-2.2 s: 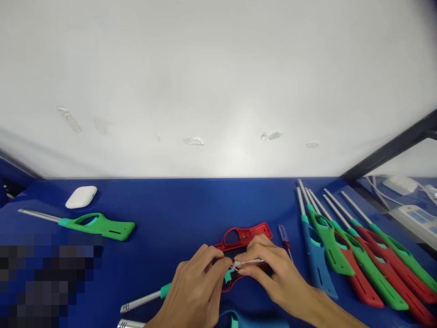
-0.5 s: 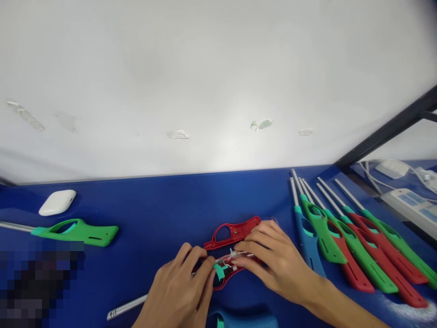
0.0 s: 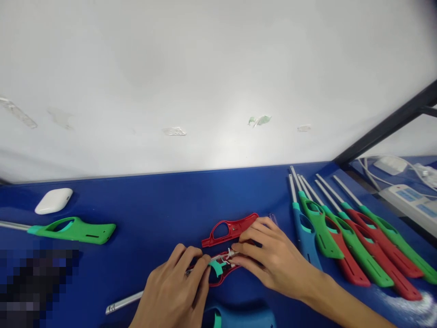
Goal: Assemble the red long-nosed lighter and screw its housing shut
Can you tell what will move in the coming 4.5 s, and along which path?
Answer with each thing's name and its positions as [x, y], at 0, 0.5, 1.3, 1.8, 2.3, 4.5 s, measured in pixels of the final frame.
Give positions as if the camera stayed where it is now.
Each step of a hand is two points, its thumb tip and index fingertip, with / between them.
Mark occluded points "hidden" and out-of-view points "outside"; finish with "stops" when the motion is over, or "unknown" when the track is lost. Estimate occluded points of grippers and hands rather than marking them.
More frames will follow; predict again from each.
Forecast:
red long-nosed lighter body: [214, 269] [214, 268] [213, 273] [209, 267] [205, 260] [221, 264]
clear lighter fuel tank: [241, 251] [239, 253] [236, 261] [235, 254] [233, 247] [236, 252]
left hand: [203, 265]/[213, 260] [191, 265]/[211, 258] [196, 267]/[207, 263] unknown
right hand: [234, 256]/[232, 254] [226, 284]/[218, 257] [230, 275]/[217, 261] unknown

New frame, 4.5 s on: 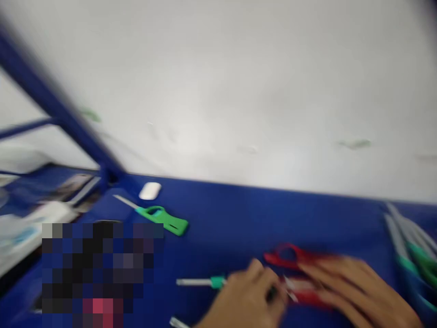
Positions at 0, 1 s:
red long-nosed lighter body: [287, 291] [275, 281]
clear lighter fuel tank: [306, 284] [302, 274]
left hand: [275, 296]/[282, 291] [265, 263]/[271, 257]
right hand: [324, 278]/[298, 255] outside/[345, 317]

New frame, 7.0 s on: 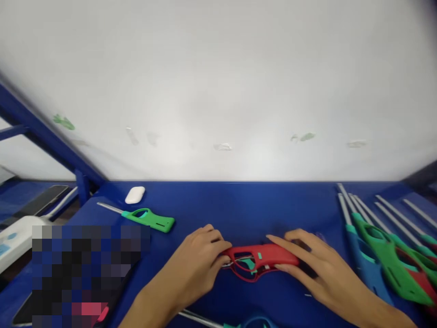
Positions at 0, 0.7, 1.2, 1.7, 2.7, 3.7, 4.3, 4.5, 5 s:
red long-nosed lighter body: [242, 266] [249, 273] [246, 272] [243, 271] [246, 268] [246, 265] [248, 259] [248, 254] [250, 255]
red housing cover half: [261, 256] [268, 266] [263, 264] [260, 265] [265, 263] [263, 261] [264, 257] [265, 254] [268, 259]
left hand: [228, 255]/[235, 254] [234, 274]/[232, 269] [229, 276]/[227, 270] [226, 268]/[225, 268] [228, 262]/[233, 264] [224, 257]/[231, 263] [228, 251]/[232, 254] [230, 247]/[230, 249] [238, 254]/[247, 242]
right hand: [284, 261]/[270, 236] [289, 264]/[277, 250] unknown

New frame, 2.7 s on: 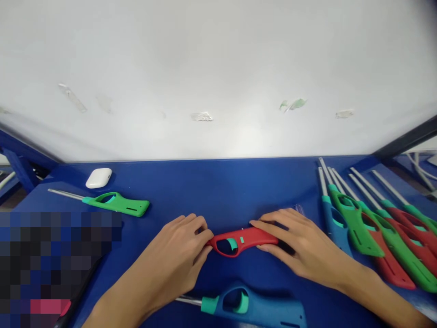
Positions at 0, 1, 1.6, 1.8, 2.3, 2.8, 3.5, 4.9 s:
red long-nosed lighter body: [225, 246] [225, 243] [227, 238] [227, 233] [230, 234] [232, 234] [231, 238] [239, 247]
red housing cover half: [244, 240] [242, 238] [244, 234] [245, 231] [247, 236] [248, 238] [249, 242] [254, 252]
left hand: [206, 242]/[212, 244] [202, 238]/[210, 243] [207, 231]/[211, 234] [209, 228]/[209, 229] [217, 234]/[226, 221] [219, 234]/[230, 229] [219, 236]/[232, 236] [230, 244]/[242, 242]
right hand: [264, 242]/[250, 224] [261, 242]/[250, 225] [262, 237]/[256, 222] [261, 238]/[258, 222] [261, 236]/[260, 231] [265, 239]/[266, 239] [265, 242]/[268, 247] [261, 255]/[250, 242]

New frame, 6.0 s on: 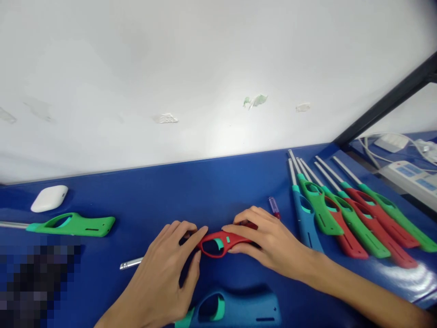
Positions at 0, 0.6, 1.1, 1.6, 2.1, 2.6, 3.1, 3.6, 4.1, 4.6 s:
red housing cover half: [229, 241] [231, 237] [253, 199] [246, 236] [246, 236] [245, 235] [246, 251] [246, 256] [249, 241] [251, 242]
left hand: [195, 250]/[210, 230] [194, 238]/[207, 229] [191, 242]/[201, 235] [190, 240]/[203, 242] [188, 236]/[200, 244] [189, 234]/[203, 230] [176, 243]/[210, 237] stops
right hand: [231, 247]/[223, 231] [233, 242]/[226, 228] [251, 212]/[243, 199] [242, 238]/[230, 228] [245, 236]/[230, 231] [241, 238]/[229, 227] [264, 239]/[221, 233] [253, 232]/[223, 232] [252, 235]/[225, 219] [257, 232]/[228, 226]

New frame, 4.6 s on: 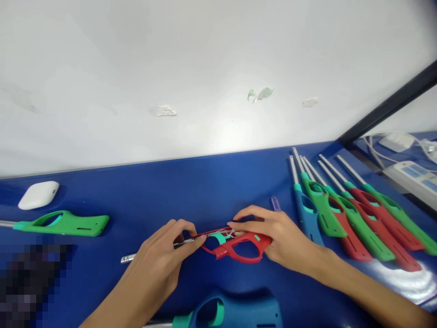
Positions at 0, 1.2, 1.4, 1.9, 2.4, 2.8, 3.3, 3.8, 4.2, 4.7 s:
red housing cover half: [252, 243] [242, 238] [238, 240] [233, 241] [231, 242] [230, 243] [230, 243] [231, 238] [227, 240] [227, 236]
left hand: [175, 242]/[207, 239] [194, 238]/[200, 238] [193, 239]/[203, 227] [194, 237]/[205, 238] [192, 239]/[203, 241] [191, 239]/[201, 243] [192, 240]/[202, 243] [189, 240]/[201, 230] [192, 242]/[206, 222] [194, 239]/[201, 223]
right hand: [258, 233]/[228, 227] [240, 249]/[227, 226] [235, 252]/[223, 228] [228, 254]/[218, 229] [226, 255]/[217, 229] [225, 260]/[217, 227] [229, 240]/[231, 235] [232, 246]/[231, 239] [239, 247]/[229, 237] [241, 239]/[231, 229]

